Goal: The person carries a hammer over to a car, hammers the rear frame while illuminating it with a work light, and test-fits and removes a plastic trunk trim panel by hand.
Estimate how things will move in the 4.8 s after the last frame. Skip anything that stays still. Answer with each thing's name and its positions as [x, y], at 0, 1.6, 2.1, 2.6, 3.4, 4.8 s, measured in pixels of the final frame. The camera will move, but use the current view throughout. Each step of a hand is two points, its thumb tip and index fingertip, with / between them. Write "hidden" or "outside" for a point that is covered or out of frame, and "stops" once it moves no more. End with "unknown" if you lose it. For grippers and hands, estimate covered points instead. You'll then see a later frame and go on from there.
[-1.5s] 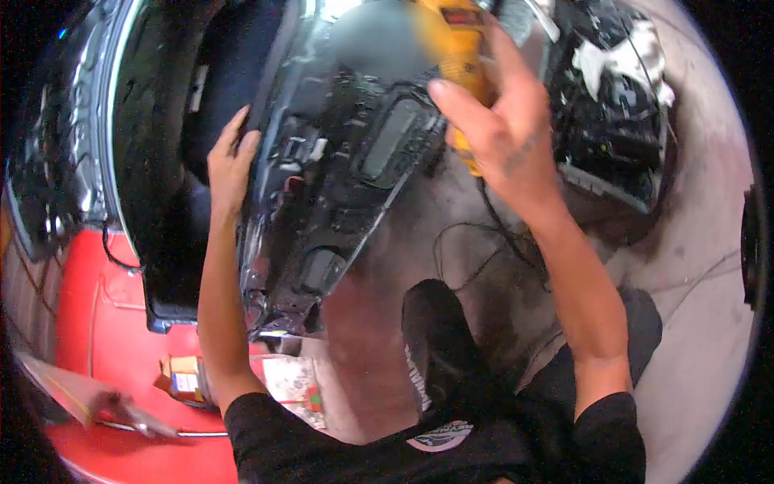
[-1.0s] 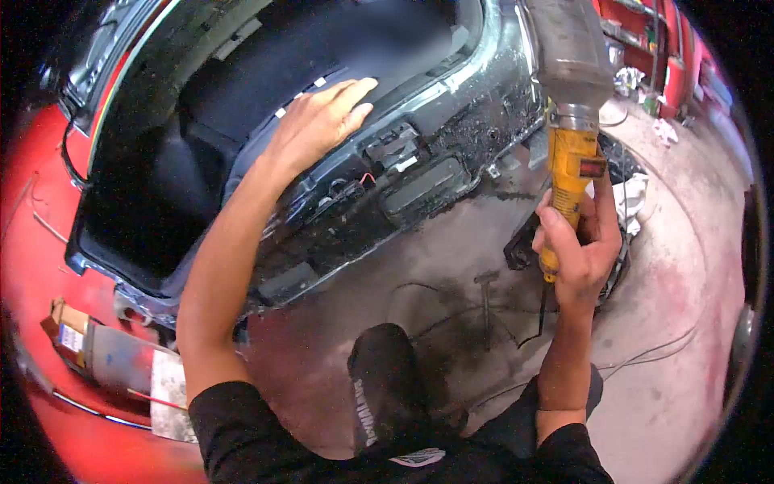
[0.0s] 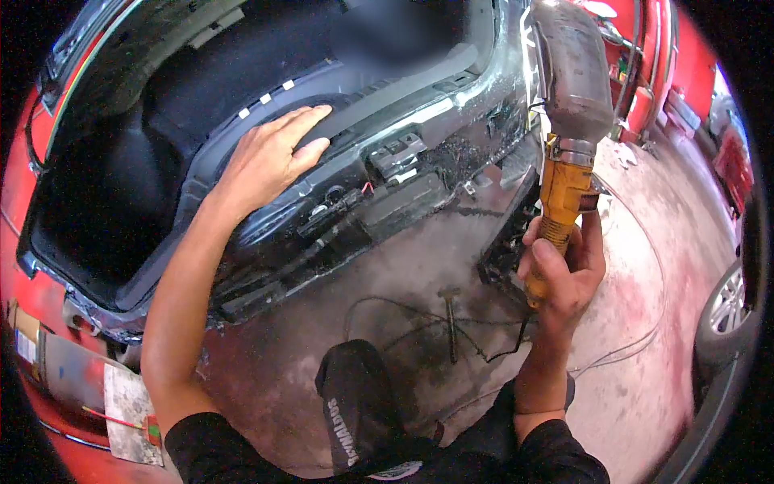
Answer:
yellow-handled corded work light: [571, 148] [610, 124] hidden hidden outside [544, 26]
left hand: [320, 144]/[322, 109] [311, 113]/[318, 71] unknown
right hand: [546, 240]/[570, 185] [601, 217]/[608, 170] unknown

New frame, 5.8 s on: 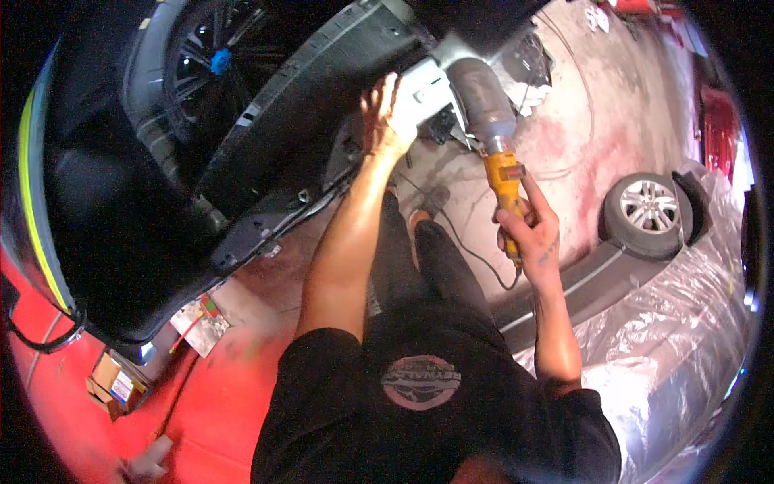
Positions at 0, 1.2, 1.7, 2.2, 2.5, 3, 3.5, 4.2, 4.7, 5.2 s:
yellow-handled corded work light: [496, 139] [456, 127] [461, 140] [520, 234] [522, 311] [516, 436] [683, 363] outside outside outside
black ribbed plastic trunk trim panel: [308, 109] [308, 93] [248, 56] [315, 198] [325, 262] [327, 280] [400, 250] [428, 343] [434, 462] outside
left hand: [409, 108]/[401, 78] [251, 107]/[247, 105] [182, 55]/[186, 55] [223, 197]/[233, 203] [245, 261]/[259, 266] [255, 285]/[269, 292] [261, 325]/[271, 330] [310, 323]/[309, 311] outside outside
right hand: [501, 217]/[516, 171] [462, 212]/[485, 158] [468, 248]/[499, 176] [511, 334]/[540, 267] [514, 396]/[556, 322] outside/[571, 413] [596, 418]/[664, 370] outside/[511, 474] outside outside

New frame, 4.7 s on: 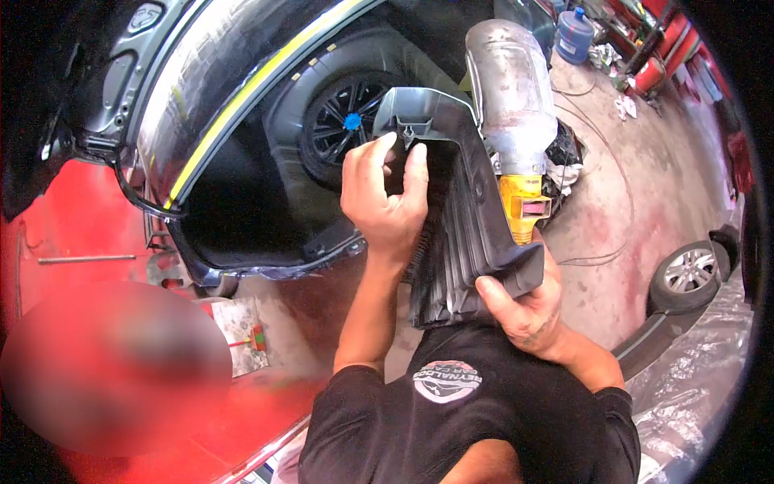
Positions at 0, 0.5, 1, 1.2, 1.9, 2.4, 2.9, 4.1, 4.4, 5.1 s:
yellow-handled corded work light: [518, 155] [511, 173] [509, 172] [512, 172] [515, 185] [520, 187] [525, 175] [546, 107] [554, 106] [600, 121]
black ribbed plastic trunk trim panel: [457, 212] [451, 228] [449, 224] [452, 222] [446, 225] [451, 229] [452, 227] [483, 211] [492, 225] [508, 238]
left hand: [420, 152]/[394, 139] [406, 156]/[396, 160] [400, 163]/[391, 152] [400, 163]/[393, 153] [400, 178]/[389, 144] [403, 180]/[383, 148] [418, 180]/[400, 139] [419, 214]/[415, 197] [433, 214]/[428, 194] [431, 222]/[433, 217]
right hand: [481, 283]/[490, 249] [471, 306]/[480, 274] [469, 302]/[479, 278] [471, 303]/[484, 281] [478, 314]/[487, 295] [481, 317]/[490, 304] [485, 310]/[499, 284] [557, 229]/[561, 198] [572, 221]/[575, 194] [623, 213]/[610, 202]

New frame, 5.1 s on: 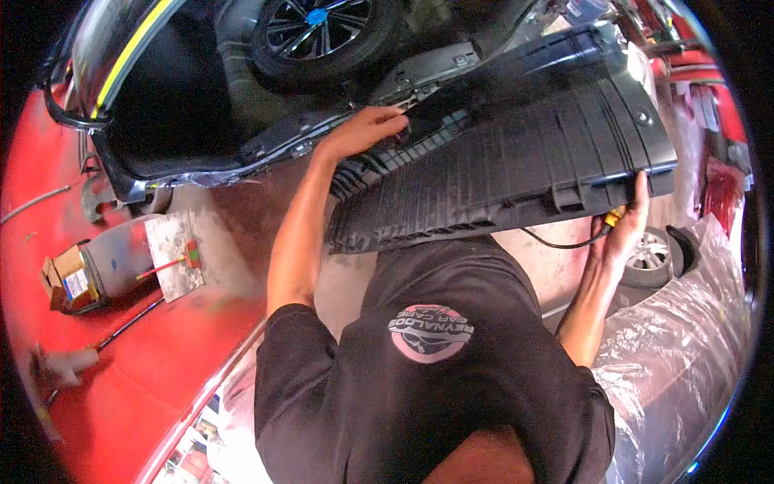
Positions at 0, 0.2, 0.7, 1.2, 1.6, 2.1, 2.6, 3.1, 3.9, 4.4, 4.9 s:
yellow-handled corded work light: [639, 79] [634, 81] [620, 87] [630, 90] [617, 121] [510, 81] [486, 51] outside [391, 3] outside outside
black ribbed plastic trunk trim panel: [502, 157] [490, 164] [470, 174] [466, 171] [348, 119] [330, 26] [348, 26] [348, 29] [351, 14] stops
left hand: [409, 120]/[408, 117] [392, 136]/[396, 126] [373, 169]/[377, 152] [358, 164]/[357, 152] [266, 156]/[260, 149] [274, 17]/[264, 13] [303, 15]/[296, 11] [296, 25]/[289, 22] [342, 18]/[341, 18] outside outside
right hand: [639, 174]/[626, 157] [648, 173]/[635, 160] [639, 171]/[628, 156] [638, 165]/[625, 152] [599, 159]/[598, 145] [507, 142]/[520, 116] [472, 87]/[495, 73] [423, 22]/[429, 5] [384, 32]/[386, 22] [442, 6]/outside [463, 10]/[463, 1]

